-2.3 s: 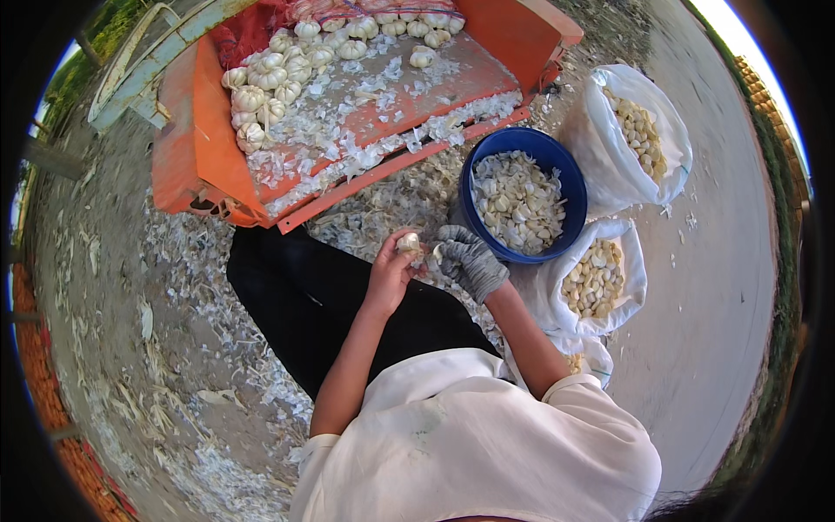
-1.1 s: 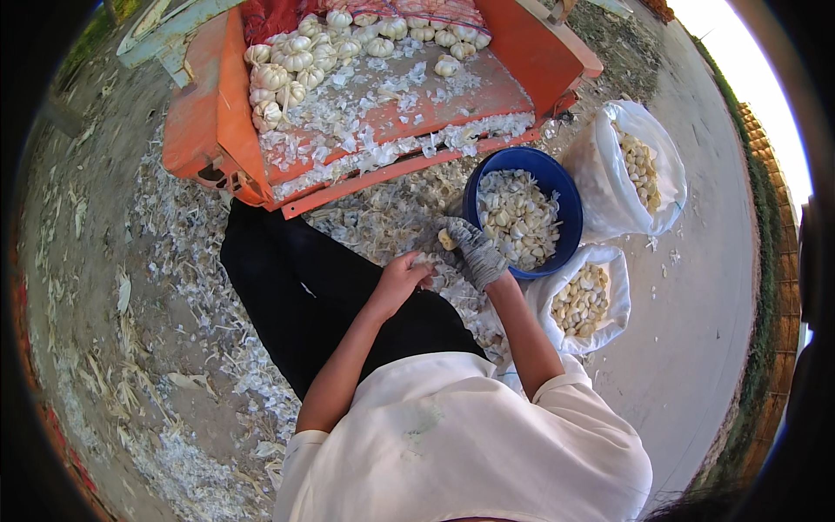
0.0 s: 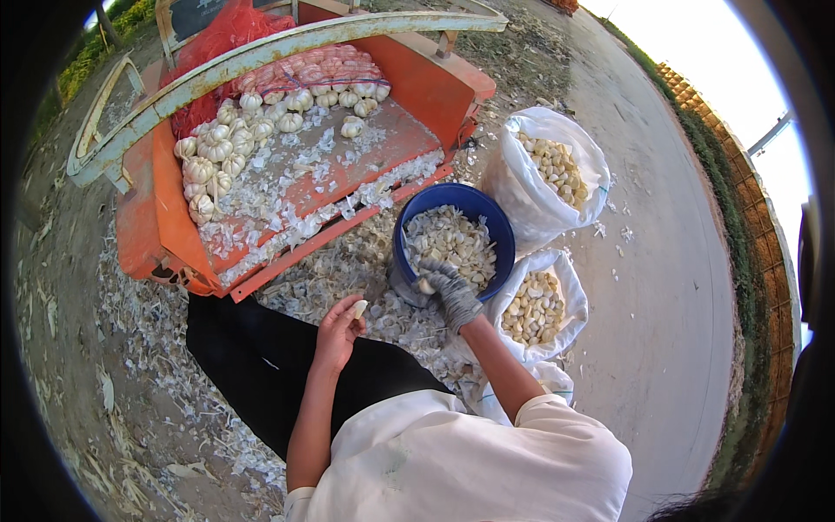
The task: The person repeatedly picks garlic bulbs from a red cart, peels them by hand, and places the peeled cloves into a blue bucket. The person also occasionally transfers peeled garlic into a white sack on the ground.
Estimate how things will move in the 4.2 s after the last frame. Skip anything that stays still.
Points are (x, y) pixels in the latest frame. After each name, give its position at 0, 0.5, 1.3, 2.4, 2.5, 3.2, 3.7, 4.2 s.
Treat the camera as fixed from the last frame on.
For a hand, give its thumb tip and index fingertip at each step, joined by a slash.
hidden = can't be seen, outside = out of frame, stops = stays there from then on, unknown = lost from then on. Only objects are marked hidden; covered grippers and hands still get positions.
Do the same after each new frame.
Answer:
white garlic bulb: (352, 127) (352, 127) (352, 127) (320, 290) (319, 290) (332, 297) (331, 302) (332, 309)
left hand: (352, 311)/(359, 298) (353, 310)/(363, 300) (441, 290)/(443, 296) (311, 295)/(317, 276) (313, 295)/(317, 277) (331, 302)/(339, 289) (319, 301)/(337, 286) (321, 297)/(339, 295)
right hand: (428, 275)/(420, 266) (500, 204)/(498, 191) (433, 171)/(429, 176) (350, 275)/(340, 271) (359, 276)/(353, 268) (345, 301)/(342, 282) (348, 307)/(345, 286) (353, 302)/(347, 290)

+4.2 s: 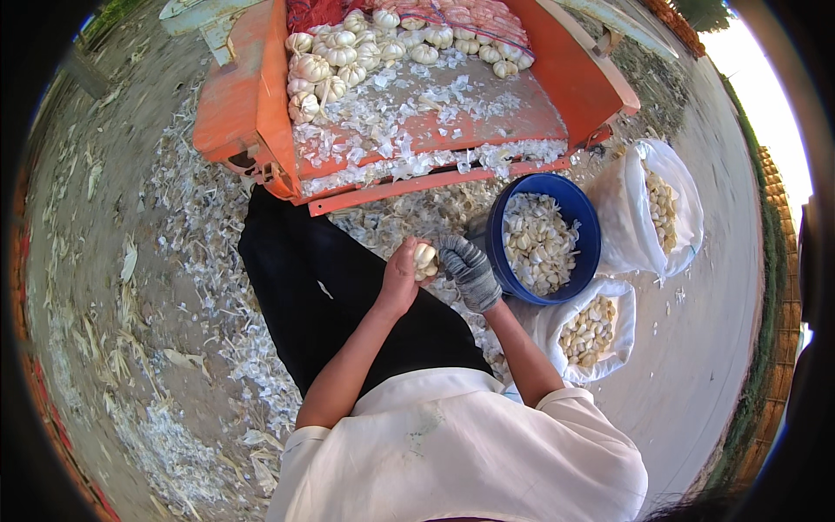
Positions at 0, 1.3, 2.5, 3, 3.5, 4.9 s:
white garlic bulb: (424, 260) (448, 270) (448, 276) (458, 270) (459, 272) (467, 263)
left hand: (411, 240)/(428, 246) (439, 251)/(452, 255) (439, 254)/(451, 262) (435, 252)/(452, 254) (433, 248)/(449, 256) (468, 280)/(465, 243)
right hand: (441, 257)/(438, 243) (450, 275)/(451, 261) (474, 258)/(470, 252) (562, 259)/(548, 244) (619, 253)/(611, 245) (478, 269)/(477, 245)

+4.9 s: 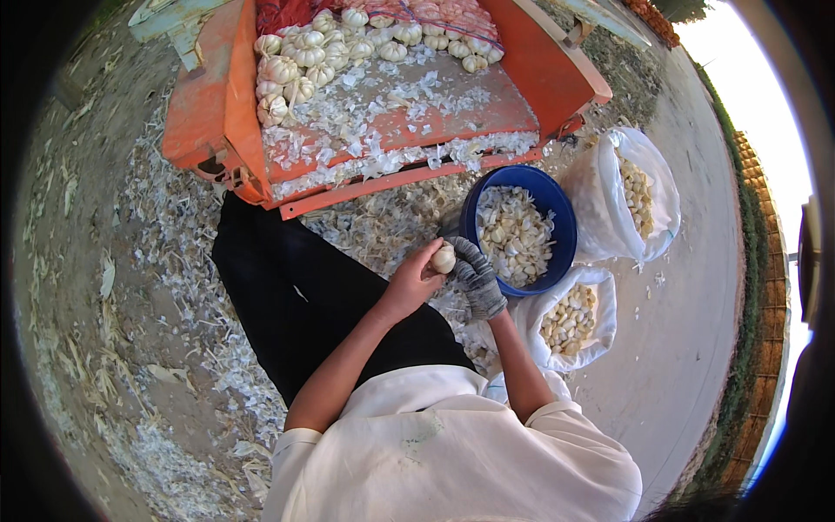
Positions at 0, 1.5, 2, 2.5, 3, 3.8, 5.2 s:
white garlic bulb: (442, 258) (453, 264) (445, 265) (449, 275) (446, 279) (409, 258) (426, 263)
left hand: (445, 276)/(439, 239) (449, 279)/(454, 241) (445, 281)/(446, 247) (438, 286)/(449, 256) (435, 288)/(446, 260) (421, 256)/(417, 244) (421, 261)/(423, 271)
right hand: (454, 264)/(452, 240) (467, 262)/(459, 256) (469, 261)/(462, 255) (454, 263)/(448, 259) (444, 262)/(442, 263) (462, 272)/(462, 249) (448, 256)/(438, 256)

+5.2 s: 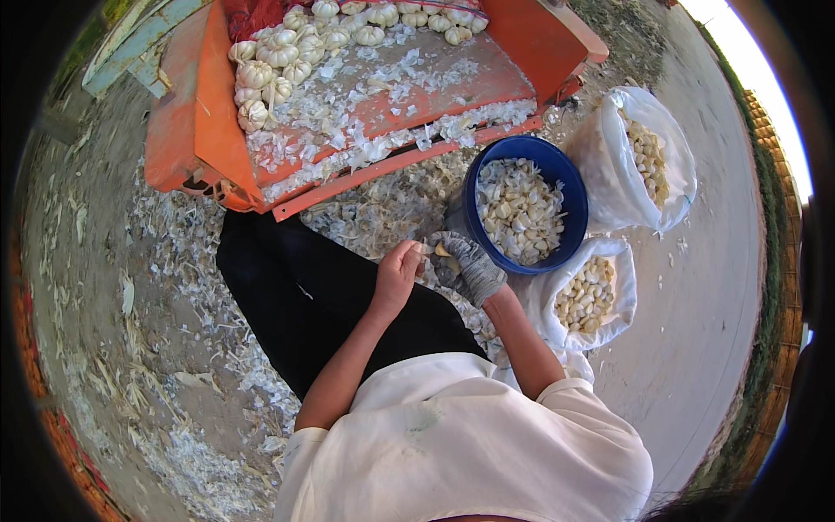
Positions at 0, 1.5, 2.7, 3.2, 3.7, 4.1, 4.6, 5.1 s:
left hand: (419, 247)/(423, 257) (401, 229)/(409, 222) (317, 225)/(341, 212) (323, 223)/(344, 210) (322, 222)/(345, 213) (325, 223)/(347, 215) (325, 227)/(352, 216) (318, 227)/(342, 213)
right hand: (447, 239)/(437, 240) (246, 85)/(249, 68) (429, 248)/(427, 247) (403, 301)/(398, 300) (392, 292)/(388, 274) (407, 280)/(407, 281) (386, 263)/(386, 259) (407, 282)/(406, 281)

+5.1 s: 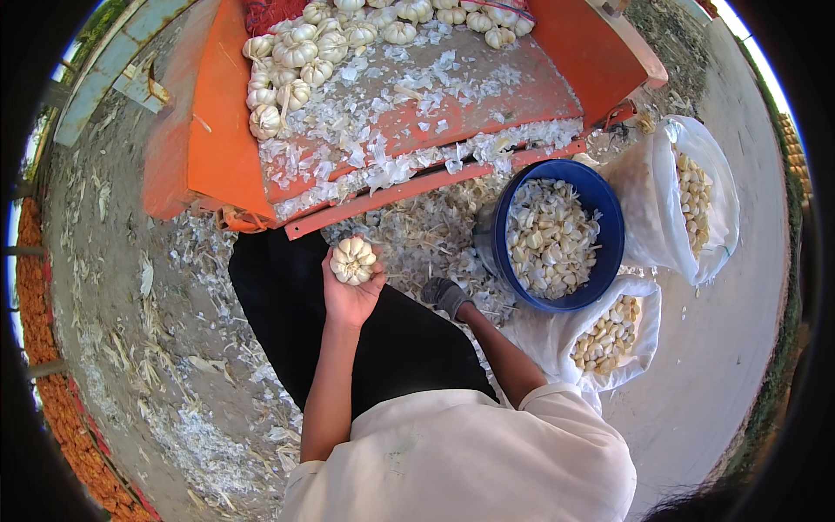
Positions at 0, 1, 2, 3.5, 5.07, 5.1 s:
large white garlic bulb: (352, 260) (352, 261) (362, 252) (408, 283) (452, 296) (454, 296)
left hand: (332, 250)/(358, 238) (326, 253)/(363, 242) (338, 242)/(375, 236) (387, 245)/(419, 253) (446, 266)/(460, 284) (447, 267)/(460, 285)
right hand: (427, 298)/(426, 296) (442, 239)/(439, 238) (417, 248)/(415, 241) (417, 272)/(415, 258) (576, 296)/(579, 283) (547, 292)/(550, 277)

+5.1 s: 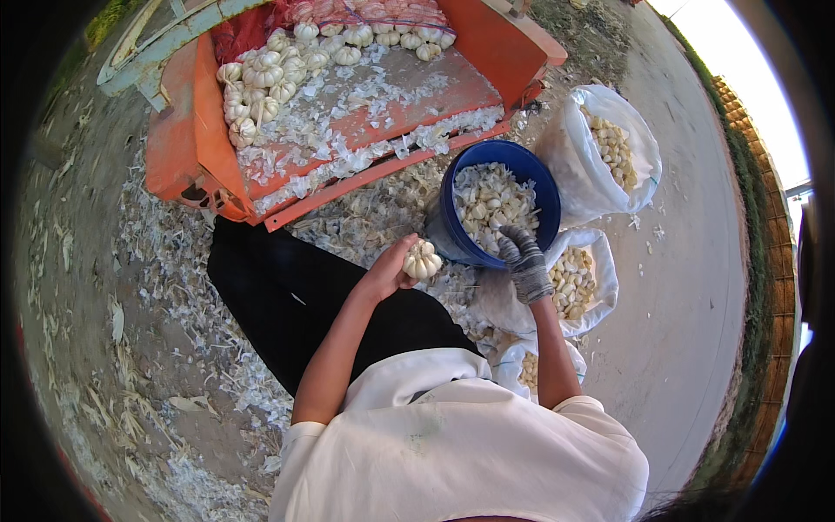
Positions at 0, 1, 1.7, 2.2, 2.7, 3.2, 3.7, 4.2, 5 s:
large white garlic bulb: (421, 260) (403, 259) (398, 258) (395, 263) (389, 256) (396, 253) (390, 255) (387, 255) (382, 252)
left hand: (412, 234)/(425, 250) (393, 238)/(406, 249) (386, 242)/(403, 245) (389, 243)/(399, 253) (374, 239)/(393, 242) (377, 238)/(398, 239) (377, 240)/(385, 239) stops
right hand: (501, 247)/(501, 236) (420, 249)/(421, 257) (420, 255)/(416, 261) (412, 263)/(409, 269) (544, 191)/(535, 190) (453, 212)/(455, 213) (418, 246)/(413, 249) (416, 255)/(408, 255) (388, 252)/(393, 248)

